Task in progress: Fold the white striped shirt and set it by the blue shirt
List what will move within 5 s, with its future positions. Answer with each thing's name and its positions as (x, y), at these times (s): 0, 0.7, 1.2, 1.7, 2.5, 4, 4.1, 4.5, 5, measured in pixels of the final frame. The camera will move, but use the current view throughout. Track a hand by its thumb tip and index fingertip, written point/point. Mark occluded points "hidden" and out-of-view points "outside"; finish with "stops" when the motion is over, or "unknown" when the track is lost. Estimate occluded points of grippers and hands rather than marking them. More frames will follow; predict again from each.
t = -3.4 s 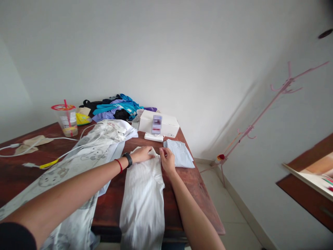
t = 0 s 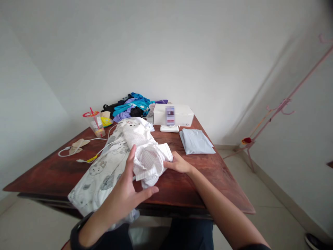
white striped shirt: (147, 157) (142, 157) (122, 170) (123, 200) (142, 183) (133, 180) (134, 178) (137, 175) (138, 173)
right hand: (160, 165)/(157, 161) (163, 172)/(159, 168) (152, 208)/(151, 198) outside (154, 177)/(160, 179) (153, 185)/(154, 185) (156, 179)/(159, 186) (163, 165)/(165, 176) (157, 161)/(159, 167)

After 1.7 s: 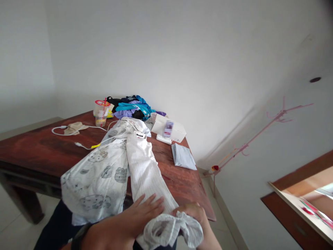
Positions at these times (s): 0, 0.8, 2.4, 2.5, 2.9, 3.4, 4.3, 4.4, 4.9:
white striped shirt: (148, 182) (146, 178) (145, 173) (145, 172) (148, 170) (145, 169) (147, 169) stops
left hand: outside/(167, 211) (142, 233)/(152, 216) (132, 177)/(137, 180) (131, 174)/(135, 180) (138, 181)/(133, 163) (140, 170)/(140, 161) (144, 165)/(148, 153) (150, 171)/(155, 159) (150, 172)/(151, 160)
right hand: (172, 229)/(170, 227) (150, 177)/(153, 180) (155, 181)/(153, 183) (157, 177)/(155, 185) (162, 167)/(160, 178) (156, 163)/(154, 170) (152, 163)/(151, 154) (150, 165)/(148, 156) (151, 164)/(153, 154)

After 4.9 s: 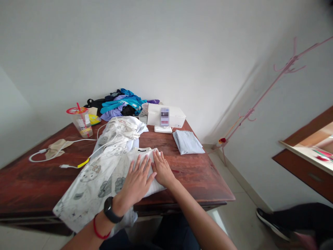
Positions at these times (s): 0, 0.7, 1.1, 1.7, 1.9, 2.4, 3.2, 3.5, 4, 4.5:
left hand: (154, 174)/(152, 160) (155, 170)/(155, 157) (149, 170)/(153, 160) (148, 171)/(155, 158) (148, 170)/(154, 158) (148, 170)/(153, 159) (150, 194)/(152, 175) (144, 194)/(153, 179) (150, 205)/(154, 183) (151, 204)/(155, 183)
right hand: (153, 164)/(153, 152) (150, 165)/(153, 153) (153, 158)/(150, 152) (141, 163)/(145, 152) (142, 162)/(146, 152) (142, 162)/(145, 152) (143, 163)/(144, 152) (143, 163)/(145, 152) stops

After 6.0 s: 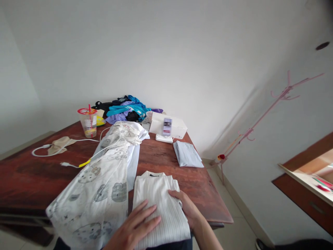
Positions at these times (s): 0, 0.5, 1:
white striped shirt: (160, 207) (195, 153) (189, 153)
left hand: (136, 241)/(162, 219) (185, 172)/(197, 162) (188, 165)/(193, 158)
right hand: (168, 191)/(163, 193) (199, 147)/(194, 148) (193, 149)/(194, 151)

